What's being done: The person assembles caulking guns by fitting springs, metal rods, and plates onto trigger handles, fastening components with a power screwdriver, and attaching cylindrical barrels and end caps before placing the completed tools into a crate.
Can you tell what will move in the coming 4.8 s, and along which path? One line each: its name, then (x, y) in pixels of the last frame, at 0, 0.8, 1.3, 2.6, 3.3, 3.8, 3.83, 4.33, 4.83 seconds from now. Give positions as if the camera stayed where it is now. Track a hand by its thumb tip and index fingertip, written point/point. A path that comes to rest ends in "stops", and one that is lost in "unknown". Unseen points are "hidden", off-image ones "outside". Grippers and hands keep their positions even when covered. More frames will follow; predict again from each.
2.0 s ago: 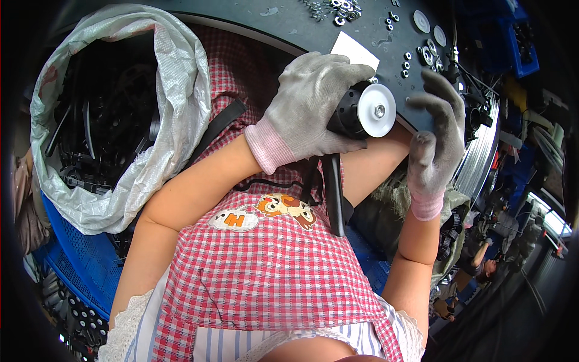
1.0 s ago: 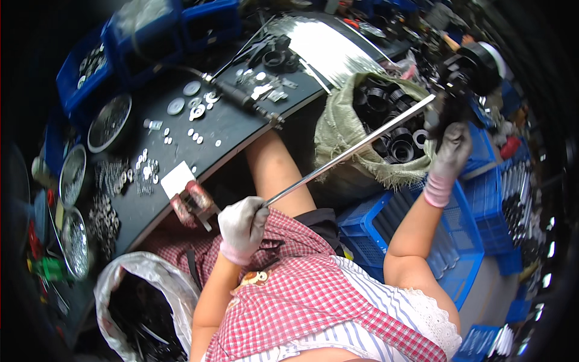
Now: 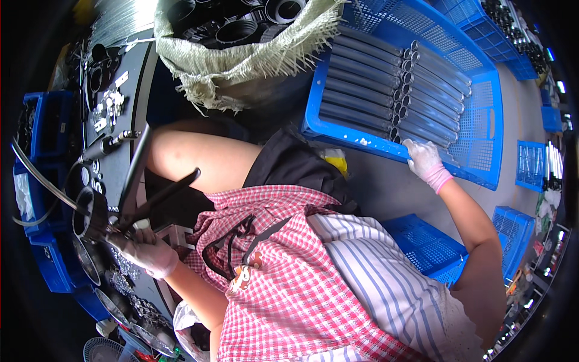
black caulking gun handle with plunger rod: (109, 222) (115, 252) (158, 218) (98, 232) (106, 261) (124, 271) (125, 275) (137, 323) (147, 315)
silver cylindrical barrel: hidden (435, 111) outside (30, 129) (42, 102) (126, 100) (131, 107) (113, 218) (119, 219)
black ribbed end cap: hidden hidden hidden hidden hidden outside outside (84, 43) (68, 70)
left hand: (110, 238)/(111, 223) (137, 251)/(107, 257) (153, 234)/(159, 235) (120, 207)/(61, 226) (105, 241)/(72, 244) (134, 265)/(98, 257) (136, 267)/(99, 259) (157, 325)/(127, 299) (166, 320)/(140, 292)
right hand: (407, 160)/(405, 147) (417, 106)/(422, 96) unknown

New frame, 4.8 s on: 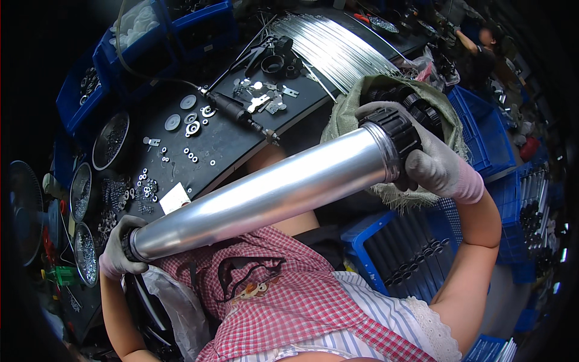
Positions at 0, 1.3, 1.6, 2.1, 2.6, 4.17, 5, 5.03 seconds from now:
black caulking gun handle with plunger rod: (129, 246) (120, 258) (98, 281) (89, 302) hidden hidden hidden hidden
silver cylindrical barrel: (262, 197) (174, 178) (125, 189) (65, 234) (107, 356) hidden hidden hidden
black ribbed end cap: (398, 140) (364, 80) (316, 39) (181, 56) hidden hidden hidden hidden
black caulking gun trigger handle: hidden hidden hidden hidden hidden (113, 268) (140, 246) (139, 246)
left hand: (147, 269)/(140, 225) (131, 259)/(99, 224) (114, 280)/(80, 256) (100, 297)/(61, 278) unknown
right hand: (421, 171)/(366, 105) (363, 72)/(339, 76) (315, 32)/(286, 22) (140, 7)/(148, 16) (117, 287)/(94, 263) (106, 270)/(111, 260) (145, 187)/(148, 176) (145, 185)/(149, 175)

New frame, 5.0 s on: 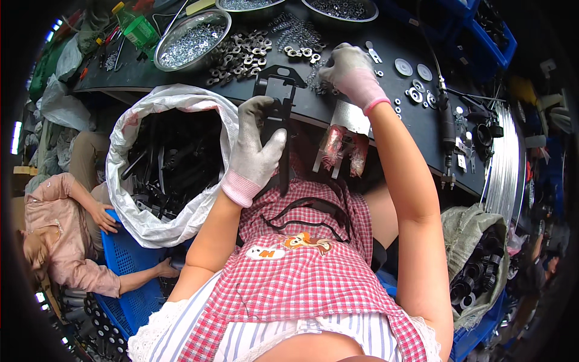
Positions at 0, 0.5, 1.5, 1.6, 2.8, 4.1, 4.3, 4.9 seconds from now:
black caulking gun trigger handle: (277, 106) (315, 95) (301, 146) (299, 149) (342, 129) (356, 103) (349, 99) (342, 99)
small coil spring: hidden (310, 148) (354, 172) (358, 167) (342, 154) (360, 115) (354, 112) hidden
flat metal release plate: hidden hidden hidden hidden hidden (390, 132) (360, 145) (352, 122)
left hand: (281, 134)/(269, 103) (316, 109)/(300, 85) (296, 151)/(313, 129) (292, 151)/(310, 130) (331, 154)/(336, 139) (355, 121)/(360, 111) (347, 121)/(350, 110) (340, 129)/(342, 109)
right hand: (326, 69)/(337, 67) (312, 153)/(313, 152) (345, 184)/(345, 174) (352, 177)/(353, 166) (353, 170)/(351, 150) (386, 138)/(388, 120) (368, 142)/(377, 99) (350, 124)/(386, 85)

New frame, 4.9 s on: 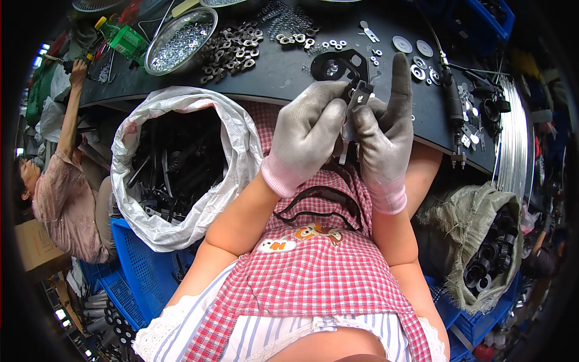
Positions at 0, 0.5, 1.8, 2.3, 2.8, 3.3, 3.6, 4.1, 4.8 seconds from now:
black caulking gun trigger handle: (344, 83) (256, 109) (351, 93) (369, 111) (352, 110) (367, 109) (416, 124) (407, 126) (407, 130)
flat metal release plate: (356, 107) (274, 125) (359, 116) (382, 128) (353, 129) (370, 130) (417, 150) (400, 155) (405, 151)
small metal push plate: hidden (289, 41) (374, 97) hidden hidden hidden hidden hidden hidden
long metal rod: hidden hidden hidden hidden (501, 154) (519, 160) (504, 155) (451, 124) (488, 150)
left hand: (345, 115)/(345, 93) (281, 146)/(266, 112) (351, 130)/(353, 78) (364, 142)/(371, 80) (346, 134)/(348, 94) (369, 135)/(375, 92) (401, 147)/(425, 114) (392, 154)/(421, 125) (397, 154)/(421, 118)
right hand: (354, 109)/(389, 66) (298, 43)/(298, 31) (384, 98)/(385, 89) (384, 109)/(379, 103) (500, 148)/(504, 149) (512, 170)/(508, 169) (502, 164)/(490, 140) (420, 141)/(415, 127) (485, 165)/(493, 137)

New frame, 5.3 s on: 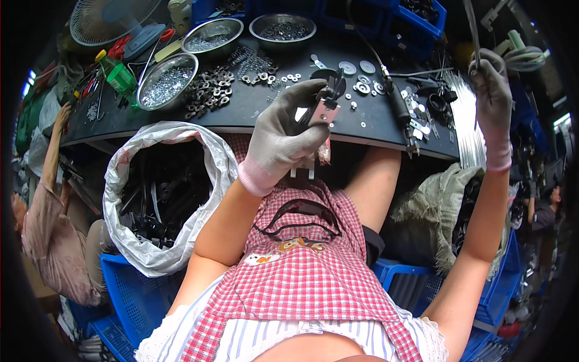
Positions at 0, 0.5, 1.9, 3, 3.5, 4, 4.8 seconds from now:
black caulking gun trigger handle: (317, 100) (273, 128) (330, 166) (317, 166) (317, 165) (311, 164) (240, 147)
small coil spring: hidden (237, 125) (316, 151) (303, 152) (304, 148) (296, 150) (214, 137)
flat metal release plate: (323, 115) (232, 130) (307, 156) (296, 156) (297, 153) (290, 152) (210, 144)
small metal push plate: hidden (267, 117) (338, 158) (325, 159) (324, 158) (319, 159) (239, 138)
long metal rod: (477, 54) (392, 130) (402, 181) (389, 176) (381, 181) (374, 182) (310, 139)
left hand: (324, 131)/(317, 86) (234, 158)/(279, 118) (297, 148)/(332, 148) (291, 132)/(328, 137) (295, 136)/(328, 138) (287, 131)/(323, 139) (195, 137)/(220, 122)
right hand: (472, 72)/(470, 64) (421, 144)/(413, 123) (423, 196)/(406, 176) (402, 185)/(382, 174) (387, 189)/(369, 176) (374, 187)/(363, 177) (440, 155)/(443, 157)

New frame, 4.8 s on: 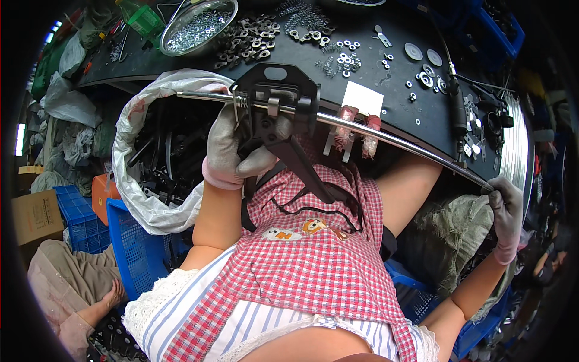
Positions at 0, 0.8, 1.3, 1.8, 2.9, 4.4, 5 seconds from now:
black caulking gun trigger handle: (273, 116) (429, 196) outside (495, 304) (354, 146) (350, 160) (347, 163)
small coil spring: (242, 100) (420, 169) hidden hidden hidden hidden hidden
flat metal release plate: (235, 109) (412, 172) (465, 245) (484, 281) hidden hidden hidden
small metal push plate: (273, 107) (444, 192) hidden hidden hidden hidden hidden
long metal rod: (362, 129) (352, 123) (398, 200) (448, 234) (357, 136) hidden hidden
left hand: (219, 97)/(252, 83) (415, 168)/(439, 204) outside/(473, 343) (356, 196)/(348, 182) (336, 113)/(324, 83) (367, 145)/(372, 131) (357, 145)/(368, 132)
right hand: (486, 187)/(485, 186) (458, 221)/(464, 205) (460, 306)/(465, 279) (524, 296)/(526, 283) (494, 251)/(496, 249) (407, 23)/(413, 17) (434, 72)/(418, 68)

